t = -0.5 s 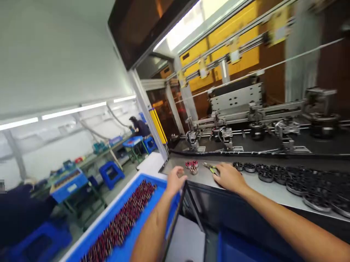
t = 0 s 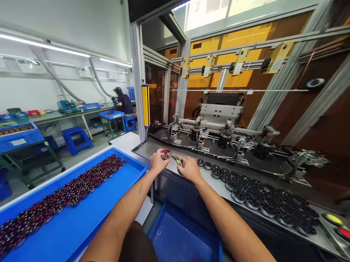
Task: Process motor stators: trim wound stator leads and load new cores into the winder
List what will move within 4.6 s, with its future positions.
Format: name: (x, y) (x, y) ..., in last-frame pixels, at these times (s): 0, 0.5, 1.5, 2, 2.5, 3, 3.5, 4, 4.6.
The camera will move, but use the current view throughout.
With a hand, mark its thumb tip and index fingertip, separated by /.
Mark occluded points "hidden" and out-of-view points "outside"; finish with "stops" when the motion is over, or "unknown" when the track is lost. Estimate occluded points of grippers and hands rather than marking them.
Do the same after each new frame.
copper-wound stator: (164, 156) (170, 209) (195, 247) outside (200, 257) outside outside outside (186, 259)
left hand: (168, 158)/(165, 149) (171, 215)/(159, 190) outside/(185, 215) outside/(193, 226) outside/(201, 240) outside/(204, 246) outside/(203, 249) outside/(202, 250) outside/(195, 244)
right hand: (176, 162)/(179, 159) (180, 203)/(177, 205) outside outside outside outside outside outside outside

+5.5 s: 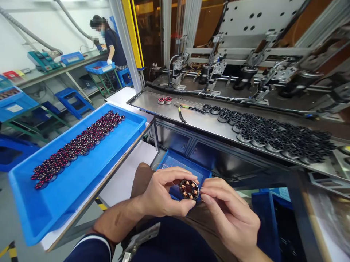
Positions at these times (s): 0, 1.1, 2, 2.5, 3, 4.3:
copper-wound stator: (189, 189) (198, 205) (200, 195) (202, 187) (203, 200) (201, 201)
left hand: (193, 201)/(198, 180) (207, 231)/(212, 204) (209, 222)/(203, 182) (192, 200)/(203, 182) (191, 199)/(197, 186) (201, 210)/(203, 196)
right hand: (205, 192)/(201, 194) (204, 219)/(200, 221) (215, 196)/(210, 203) (218, 192)/(213, 199) (219, 200)/(214, 206) (208, 187)/(207, 208)

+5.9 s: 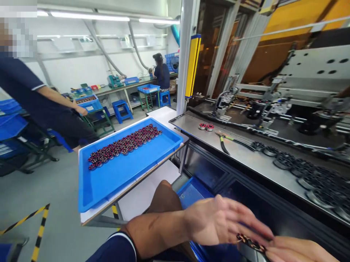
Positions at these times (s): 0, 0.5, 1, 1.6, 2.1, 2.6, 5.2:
copper-wound stator: (252, 246) (252, 233) (256, 231) (253, 233) (259, 234) (245, 218) (184, 206)
left hand: (226, 205)/(248, 221) (240, 247)/(234, 214) (245, 228)/(260, 235) (252, 239)/(260, 234) (257, 249)/(251, 219) (253, 244)/(241, 212) (186, 219)/(197, 205)

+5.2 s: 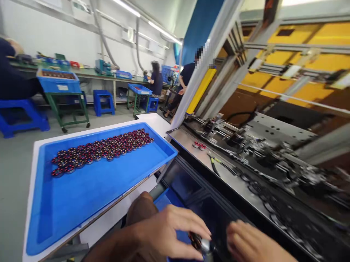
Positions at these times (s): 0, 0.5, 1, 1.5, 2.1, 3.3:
copper-wound stator: (200, 242) (198, 208) (212, 220) (243, 249) (243, 253) (244, 259)
green-and-black wire cutters: (215, 161) (213, 160) (250, 172) outside outside outside
left hand: (205, 261)/(215, 241) (203, 220)/(203, 201) (223, 237)/(213, 211) outside/(243, 238) outside/(245, 242) outside/(253, 257)

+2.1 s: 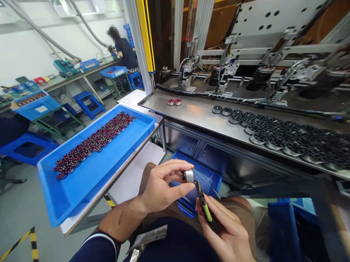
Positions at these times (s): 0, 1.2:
left hand: (194, 187)/(192, 168) (189, 183)/(192, 176)

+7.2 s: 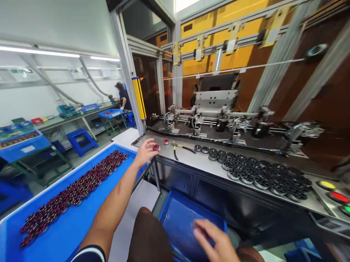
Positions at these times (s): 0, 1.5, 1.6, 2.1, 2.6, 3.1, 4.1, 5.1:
red-wound stator: (156, 148) (179, 213) (179, 213) (186, 226) (191, 224) (186, 219) (181, 229) (185, 228)
left hand: (161, 149)/(156, 140) (183, 230)/(173, 192) (182, 230)/(175, 193) (195, 249)/(182, 202) (193, 240)/(187, 202) (193, 247)/(191, 210) (187, 237)/(185, 215) (189, 238)/(192, 217)

